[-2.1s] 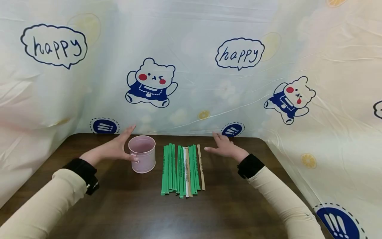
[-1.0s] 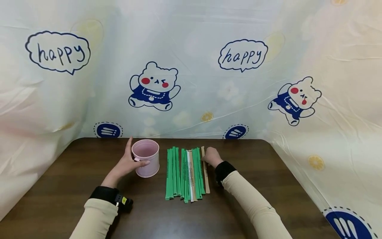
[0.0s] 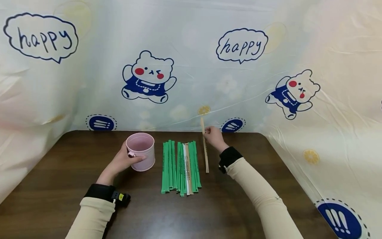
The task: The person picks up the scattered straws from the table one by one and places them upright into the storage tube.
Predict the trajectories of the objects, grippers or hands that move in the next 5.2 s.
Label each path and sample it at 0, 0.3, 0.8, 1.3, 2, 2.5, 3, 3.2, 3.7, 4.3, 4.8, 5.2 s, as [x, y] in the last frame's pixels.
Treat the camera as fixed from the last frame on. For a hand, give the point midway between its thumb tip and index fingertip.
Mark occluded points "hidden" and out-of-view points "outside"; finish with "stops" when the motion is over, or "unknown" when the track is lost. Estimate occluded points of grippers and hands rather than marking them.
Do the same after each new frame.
tan paper-wrapped straw: [205, 144] [204, 124] [183, 104] [150, 103] [134, 129] stops
green paper-wrapped straw: [198, 164] [198, 164] [198, 164] [198, 164] [198, 164] [198, 164] [198, 164] [199, 164] [202, 159] [199, 133] [176, 110] [148, 104]
right hand: [199, 132] [198, 111] [177, 93] [144, 93] [129, 115] [173, 124] [194, 151] [194, 153] [195, 150] [191, 121] [169, 101] [142, 96]

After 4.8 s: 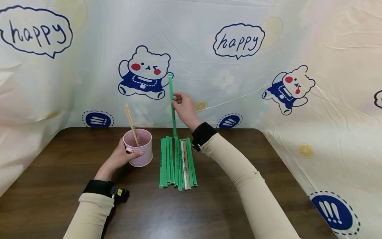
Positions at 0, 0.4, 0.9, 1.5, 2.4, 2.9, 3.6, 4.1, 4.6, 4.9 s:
green paper-wrapped straw: [173, 106] [145, 100] [131, 120] [125, 128] stops
green paper-wrapped straw: [193, 162] [193, 162] [193, 162] [193, 162] [193, 162] [196, 163] [198, 157] [199, 136] [198, 120] [195, 111]
right hand: [166, 97] [139, 92] [124, 117] [136, 120] [185, 139] [189, 150] [188, 142] [191, 122] [192, 108] [188, 99]

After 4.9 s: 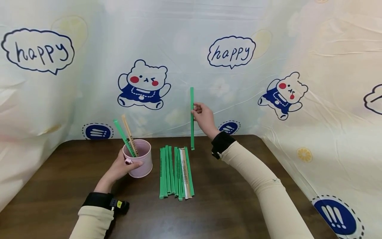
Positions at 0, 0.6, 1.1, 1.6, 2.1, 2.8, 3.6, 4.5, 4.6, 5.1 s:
green paper-wrapped straw: [192, 118] [178, 109] [155, 107] [137, 128] [121, 138] stops
green paper-wrapped straw: [190, 171] [190, 171] [190, 171] [190, 171] [190, 171] [190, 171] [190, 169] [193, 149] [192, 143] [176, 111]
right hand: [186, 107] [172, 99] [150, 97] [130, 123] [126, 139] [179, 142] [183, 160] [186, 137] [186, 131] [171, 100]

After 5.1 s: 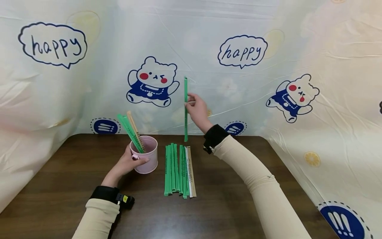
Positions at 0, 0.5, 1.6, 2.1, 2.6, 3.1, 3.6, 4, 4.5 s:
green paper-wrapped straw: [186, 109] [152, 109] [127, 135] stops
tan paper-wrapped straw: [192, 171] [192, 171] [192, 171] [192, 171] [195, 170] [196, 168] [201, 151] [201, 129] [184, 106]
right hand: [180, 98] [145, 101] [156, 121] [183, 151] [187, 161] [187, 160] [192, 140] [194, 118] [177, 97]

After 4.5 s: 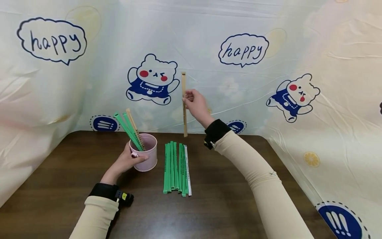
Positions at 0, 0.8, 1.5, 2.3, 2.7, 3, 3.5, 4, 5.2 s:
tan paper-wrapped straw: [184, 104] [141, 126] [124, 135] stops
white paper-wrapped straw: [188, 171] [188, 171] [188, 171] [188, 171] [191, 168] [192, 169] [197, 167] [194, 164] [182, 111]
right hand: [177, 96] [133, 124] [148, 126] [180, 151] [180, 157] [182, 158] [185, 157] [184, 149] [177, 97]

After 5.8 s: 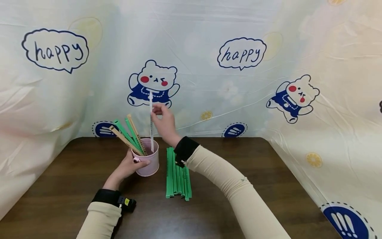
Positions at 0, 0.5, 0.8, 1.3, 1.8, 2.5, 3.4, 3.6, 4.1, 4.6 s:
white paper-wrapped straw: [152, 121] [144, 133] [140, 135] stops
green paper-wrapped straw: [189, 179] [189, 179] [189, 179] [189, 179] [188, 173] [192, 172] [194, 149] [193, 140] [190, 122] [164, 114]
right hand: [146, 110] [141, 131] [148, 128] [178, 143] [179, 159] [182, 159] [189, 136] [190, 128] [186, 110] [165, 102]

